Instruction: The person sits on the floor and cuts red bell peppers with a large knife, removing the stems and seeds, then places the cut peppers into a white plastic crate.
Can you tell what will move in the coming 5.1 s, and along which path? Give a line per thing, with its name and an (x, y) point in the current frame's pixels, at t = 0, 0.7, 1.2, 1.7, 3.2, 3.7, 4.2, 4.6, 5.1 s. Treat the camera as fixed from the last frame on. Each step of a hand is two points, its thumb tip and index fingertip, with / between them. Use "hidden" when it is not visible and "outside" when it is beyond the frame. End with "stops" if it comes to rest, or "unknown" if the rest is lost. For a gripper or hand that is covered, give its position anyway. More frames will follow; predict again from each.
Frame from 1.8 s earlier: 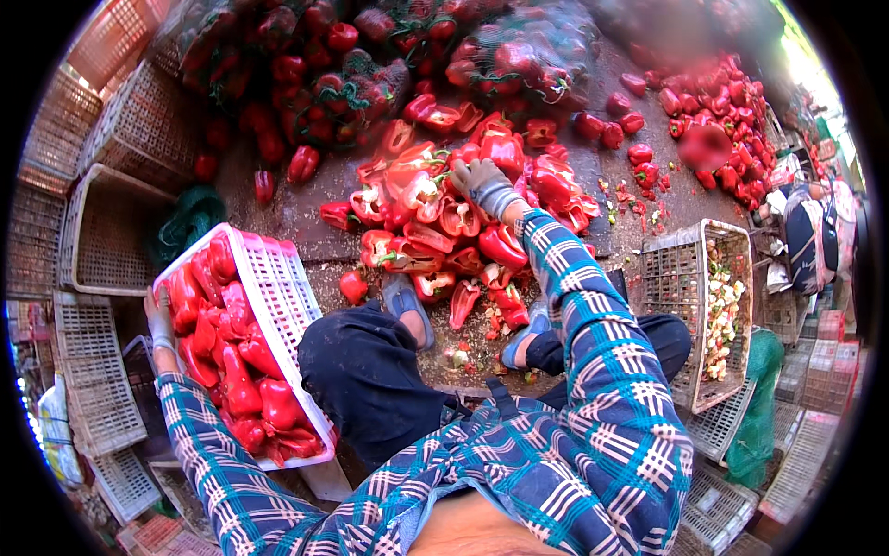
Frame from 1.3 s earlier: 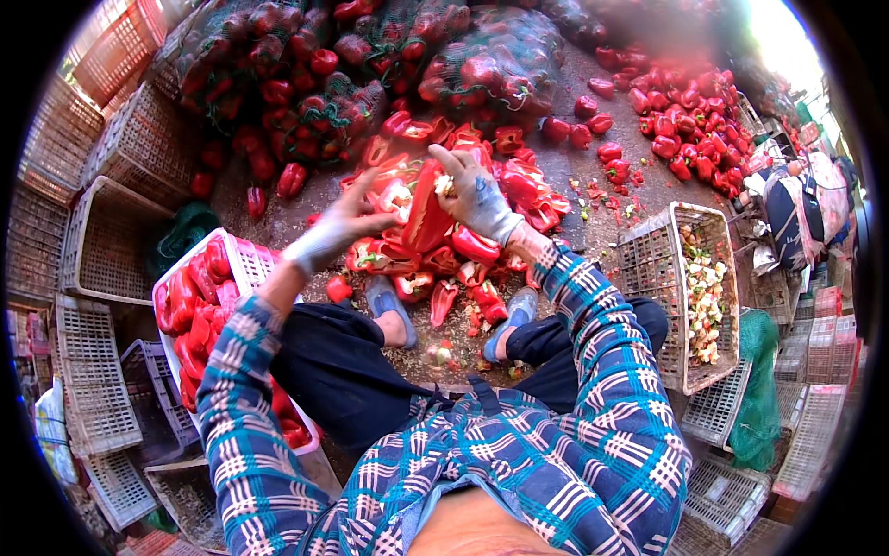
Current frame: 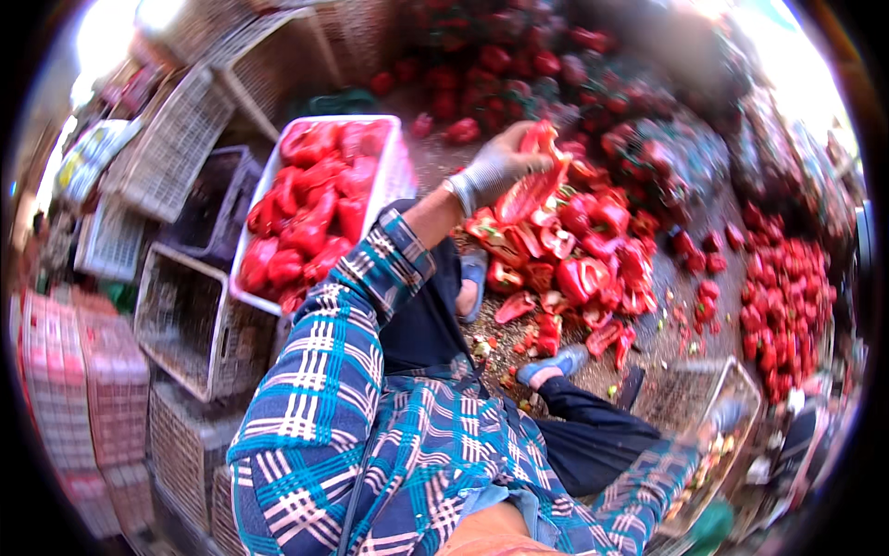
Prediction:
long red pepper half: (531, 178) (326, 126) hidden hidden hidden hidden hidden hidden hidden
split red bell pepper: (583, 281) (583, 281) (583, 281) (584, 280) (557, 302) (555, 327) (551, 213) (253, 149) (360, 168)
left hand: (546, 162)/(541, 133) (341, 127)/(316, 107) (388, 122)/(384, 108) (523, 219)/(537, 231) (554, 324)/(561, 287) (556, 332)/(573, 312) (556, 230)/(549, 199) (261, 156)/(231, 132) (381, 183)/(368, 157)
right hand: (681, 363)/(686, 355) (651, 325)/(659, 314) (593, 313)/(606, 300) (571, 293)/(592, 294) (567, 314)/(577, 296) (577, 312)/(576, 309) (677, 360)/(672, 360) (679, 352)/(682, 349) (622, 317)/(627, 308)

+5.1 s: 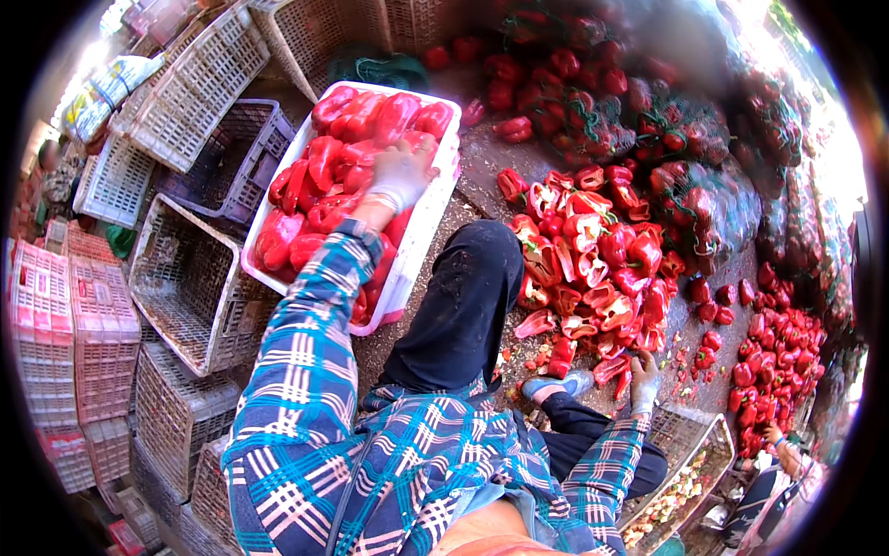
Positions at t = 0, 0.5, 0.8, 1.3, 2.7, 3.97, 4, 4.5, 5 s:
wide red pepper half with pale ribs: hidden hidden hidden hidden (613, 278) (598, 318) (600, 319) (603, 293) (603, 256)
left hand: (435, 170)/(426, 137) (414, 135)/(408, 114) (412, 135)/(410, 108) (432, 136)/(429, 107) (612, 278)/(619, 271) (603, 292)/(619, 299) (605, 296)/(622, 302) (601, 267)/(625, 268) (598, 225)/(611, 203)
right hand: (635, 359)/(641, 351) (597, 361)/(607, 351) (579, 329)/(592, 318) (597, 233)/(612, 227) (628, 276)/(641, 270) (629, 368)/(638, 357) (628, 370)/(637, 359) (682, 363)/(680, 351) (637, 281)/(628, 260)

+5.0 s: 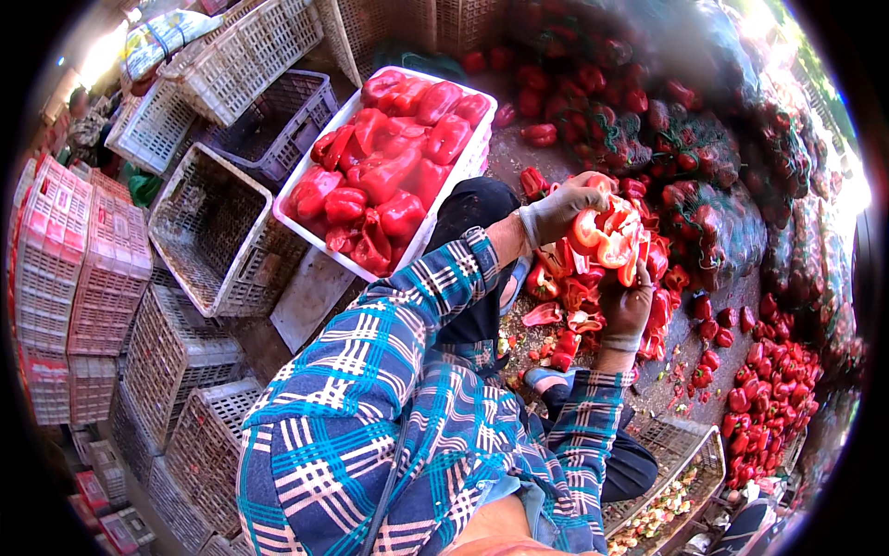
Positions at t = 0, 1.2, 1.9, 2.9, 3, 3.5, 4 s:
wide red pepper half with pale ribs: (608, 236) (352, 112) (363, 114) hidden hidden hidden hidden
small red pepper half: hidden (594, 244) (580, 217) (465, 89) (437, 80) (380, 155) (365, 110)
left hand: (605, 200)/(617, 186) (370, 110)/(362, 82) (365, 125)/(353, 103) (344, 102)/(323, 96) (336, 85)/(316, 79) (355, 129)/(390, 123) (396, 118)/(382, 95)
right hand: (639, 265)/(631, 247) (603, 256)/(606, 236) (588, 225)/(589, 204) (483, 77)/(476, 69) (454, 73)/(449, 55) (398, 151)/(414, 146) (452, 189)/(464, 139)

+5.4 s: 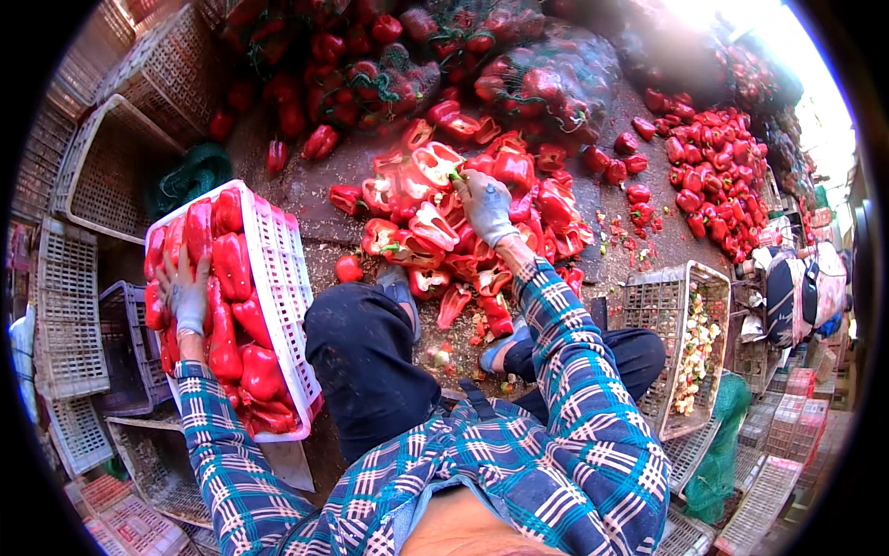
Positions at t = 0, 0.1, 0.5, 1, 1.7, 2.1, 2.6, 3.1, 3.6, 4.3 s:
large orange-red pepper half: (432, 167) (441, 171) (451, 253) (500, 256) (481, 271) (494, 271) (487, 268) (487, 293) (480, 310) (453, 254)
pepper core with green stem: (451, 174) (462, 178) (478, 255) (491, 254) (503, 254) (506, 255) (509, 257) (512, 287) (520, 303) hidden
left hand: (205, 258)/(180, 243) (231, 226)/(214, 206) (459, 252)/(469, 220) (506, 272)/(498, 235) (481, 290)/(487, 255) (481, 285)/(490, 253) (484, 276)/(493, 249) (487, 296)/(497, 267) (490, 305)/(499, 285) (445, 249)/(441, 222)
right hand: (456, 183)/(464, 178) (469, 189)/(477, 180) (500, 266)/(501, 249) (503, 261)/(519, 234) (489, 282)/(498, 261) (509, 288)/(517, 272) (502, 263)/(511, 246) (517, 283)/(509, 276) (534, 294)/(518, 285) (715, 336)/(713, 325)

